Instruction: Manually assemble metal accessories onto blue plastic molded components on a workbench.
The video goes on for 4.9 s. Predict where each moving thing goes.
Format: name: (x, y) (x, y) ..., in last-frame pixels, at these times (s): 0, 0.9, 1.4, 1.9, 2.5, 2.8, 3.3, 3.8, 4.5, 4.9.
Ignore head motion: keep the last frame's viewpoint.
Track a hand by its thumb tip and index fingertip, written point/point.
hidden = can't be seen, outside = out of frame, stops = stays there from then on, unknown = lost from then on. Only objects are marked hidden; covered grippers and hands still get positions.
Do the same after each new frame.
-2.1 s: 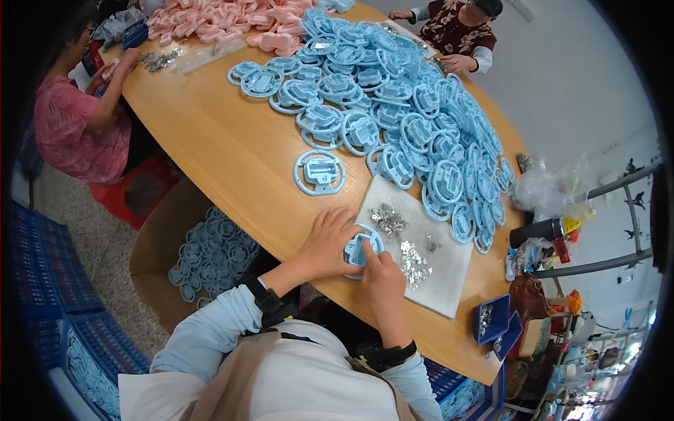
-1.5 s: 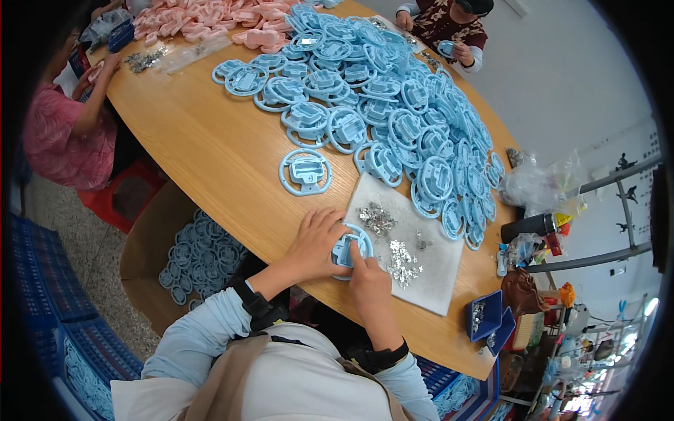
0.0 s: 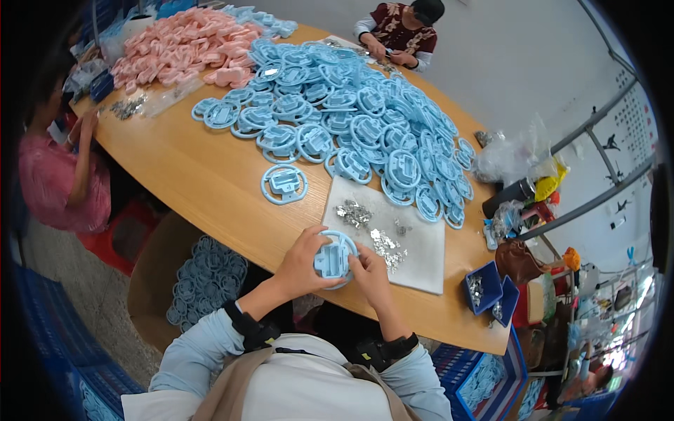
light blue plastic ring component: (332, 259) (324, 248) (327, 252) (328, 259) (325, 252) (321, 253) (326, 250) (295, 288) hidden hidden
light blue plastic ring component: (283, 183) (283, 183) (283, 183) (283, 183) (283, 183) (283, 183) (283, 183) (283, 183) (283, 183) (277, 203)
thin metal hand tool: hidden (379, 242) (396, 220) (364, 245) (346, 240) (345, 237) (342, 232) (317, 271) (368, 237) (386, 259)
left hand: (338, 275)/(327, 237) (324, 239)/(326, 238) (327, 229)/(318, 214) (347, 232)/(348, 247) (330, 251)/(324, 224) (325, 272)/(322, 232) (329, 270)/(326, 232) (297, 277)/(305, 276) (252, 203)/(261, 177) (282, 216)/(282, 186)
right hand: (349, 257)/(348, 242) (373, 243)/(372, 237) (394, 223)/(395, 223) (356, 242)/(356, 235) (339, 242)/(338, 237) (331, 246)/(331, 244) (334, 244)/(338, 228) (308, 282)/(308, 258) (361, 241)/(361, 233) (379, 258)/(379, 252)

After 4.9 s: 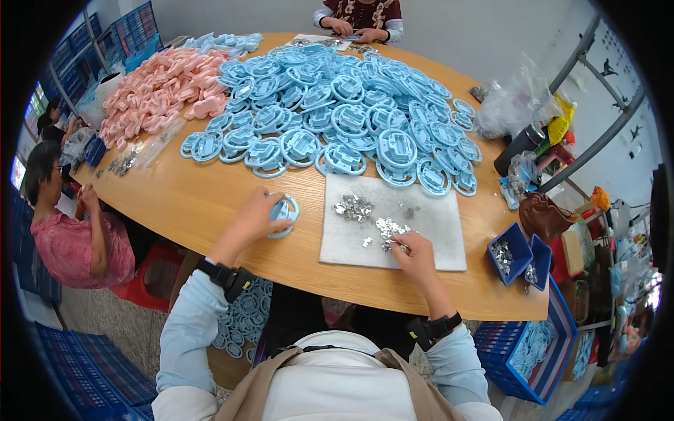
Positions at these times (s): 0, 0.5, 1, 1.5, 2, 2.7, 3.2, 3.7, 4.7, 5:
light blue plastic ring component: (279, 215) (262, 229) (347, 254) (344, 256) (347, 254) (348, 250) (336, 264) (332, 243) (344, 263) (350, 261)
thin metal hand tool: (399, 245) (357, 239) (364, 230) (350, 235) (363, 231) (362, 231) (362, 232) (393, 226) (348, 248) hidden
left hand: (286, 225)/(280, 196) (272, 240)/(259, 211) (353, 269)/(343, 225) (349, 271)/(336, 235) (350, 270)/(343, 234) (350, 267)/(350, 230) (330, 251)/(335, 251) (320, 243)/(325, 242) (350, 281)/(341, 243) (357, 276)/(344, 242)
right hand: (392, 245)/(391, 239) (366, 241)/(362, 239) (358, 236)/(359, 234) (349, 238)/(349, 238) (354, 236)/(352, 229) (356, 242)/(359, 227) (346, 256)/(345, 242) (383, 235)/(384, 223) (351, 253)/(346, 245) (361, 257)/(351, 248)

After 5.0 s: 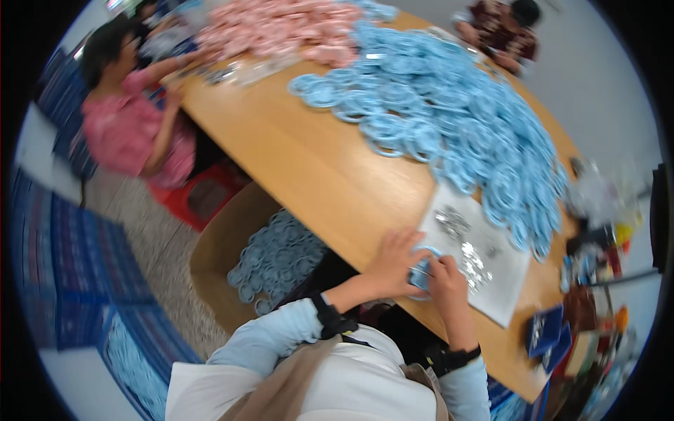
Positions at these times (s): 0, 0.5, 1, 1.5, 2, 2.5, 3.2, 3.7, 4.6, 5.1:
left hand: (422, 289)/(427, 252) (429, 290)/(433, 254) (423, 288)/(427, 252) (429, 281)/(427, 245) (430, 282)/(428, 245) (428, 282)/(428, 244) (429, 282)/(429, 244) (427, 282)/(430, 245) (425, 294)/(430, 253) (427, 269)/(424, 269)
right hand: (433, 273)/(430, 261) (444, 271)/(441, 261) (431, 275)/(430, 260) (428, 274)/(438, 252) (437, 257)/(439, 250) (434, 255)/(437, 251) (436, 270)/(441, 250) (433, 283)/(433, 260) (443, 273)/(450, 257) (441, 278)/(442, 263)

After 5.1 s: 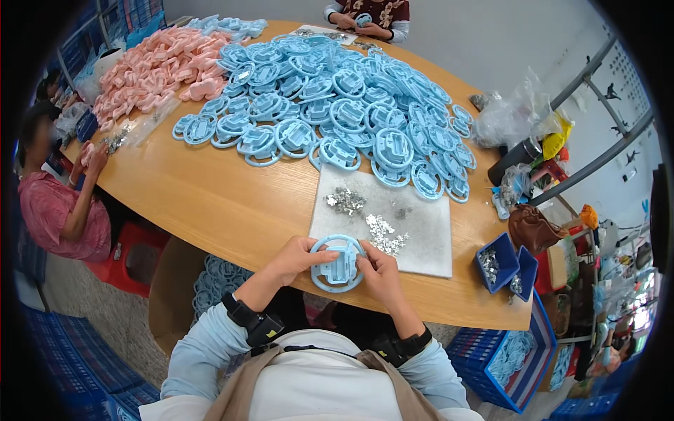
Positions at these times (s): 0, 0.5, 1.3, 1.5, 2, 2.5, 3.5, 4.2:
light blue plastic ring component: (337, 263) (325, 250) (321, 250) (321, 250) (322, 250) (324, 252) (325, 252) (293, 266)
thin metal hand tool: hidden (364, 221) (412, 228) (407, 220) (394, 202) (341, 237) hidden hidden
left hand: (336, 254)/(337, 255) (330, 240)/(325, 238) (313, 243)/(306, 227) (310, 243)/(304, 231) (313, 244)/(307, 232) (326, 258)/(320, 228) (327, 267)/(319, 232) (280, 254)/(292, 251)
right hand: (358, 257)/(354, 242) (359, 229)/(358, 219) (408, 235)/(408, 229) (405, 224)/(404, 217) (396, 203)/(397, 203) (335, 241)/(336, 235) (330, 255)/(328, 240) (299, 259)/(303, 237)

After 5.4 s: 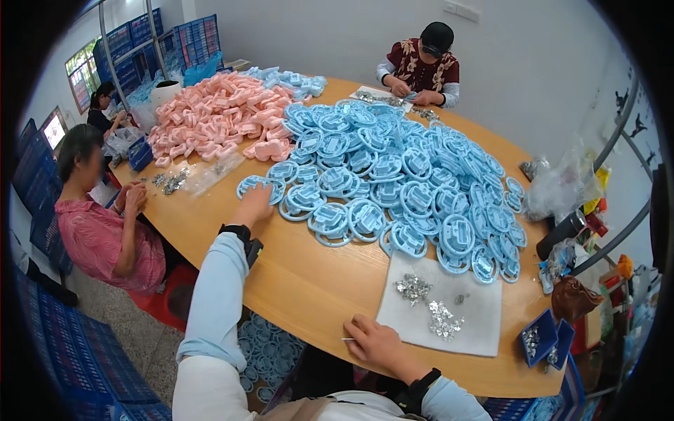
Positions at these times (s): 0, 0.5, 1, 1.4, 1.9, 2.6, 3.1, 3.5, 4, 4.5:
thin metal hand tool: (349, 339) (346, 340) (347, 340) (341, 336) (340, 334) (338, 332) (336, 332) (349, 342) (414, 303) (413, 303)
light blue plastic ring component: (417, 197) (417, 197) (417, 197) (417, 197) (414, 193) (346, 200) (332, 216) (353, 294) (365, 330) (379, 329)
light blue plastic ring component: (270, 192) (246, 265) stops
light blue plastic ring component: (251, 188) (254, 187) (263, 225) stops
light blue plastic ring component: (304, 198) (304, 198) (309, 207) (310, 243) (281, 260) stops
light blue plastic ring component: (330, 219) (330, 219) (330, 231) (331, 270) (329, 273) (326, 279) stops
light blue plastic ring component: (334, 233) (334, 233) (338, 243) (359, 260) (356, 264) (353, 272) stops
light blue plastic ring component: (408, 239) (408, 239) (408, 239) (408, 239) (408, 239) (375, 246) (380, 249) stops
left hand: (271, 206)/(270, 188) (272, 199)/(254, 180) (319, 209)/(299, 190) (314, 241)/(300, 211) (416, 239)/(420, 207) (339, 236)/(350, 210) (328, 214)/(327, 218) (334, 278)/(340, 276) (360, 319)/(360, 313) (370, 326)/(373, 311)
right hand: (350, 341)/(348, 326) (349, 343)/(346, 326) (348, 344)/(345, 327) (344, 339)/(344, 326) (341, 338)/(342, 327) (345, 337)/(347, 327) (344, 336)/(346, 327) (362, 337)/(359, 325) (412, 307)/(415, 306) (412, 305)/(412, 304)

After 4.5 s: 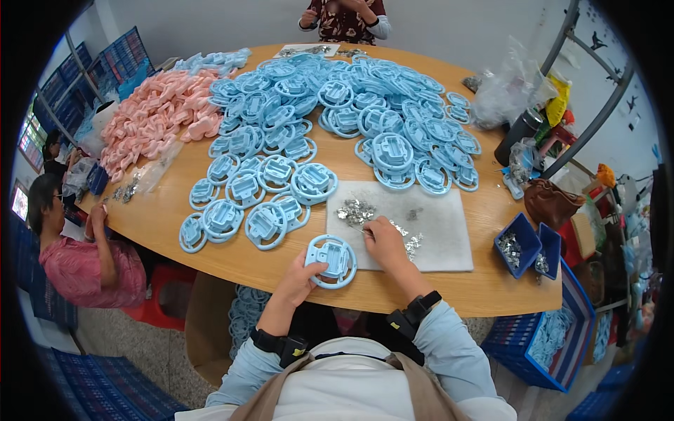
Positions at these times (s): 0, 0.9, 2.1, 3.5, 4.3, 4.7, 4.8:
thin metal hand tool: (366, 230) (364, 236) (364, 239) (346, 246) (339, 247) stops
left hand: (323, 261)/(325, 246) (325, 262)/(327, 248) (309, 262)/(314, 252) (320, 265)/(322, 251) stops
right hand: (366, 233)/(367, 232) (357, 242)/(357, 232) (361, 241)/(361, 238) (346, 251)/(346, 245) (337, 252)/(334, 241) stops

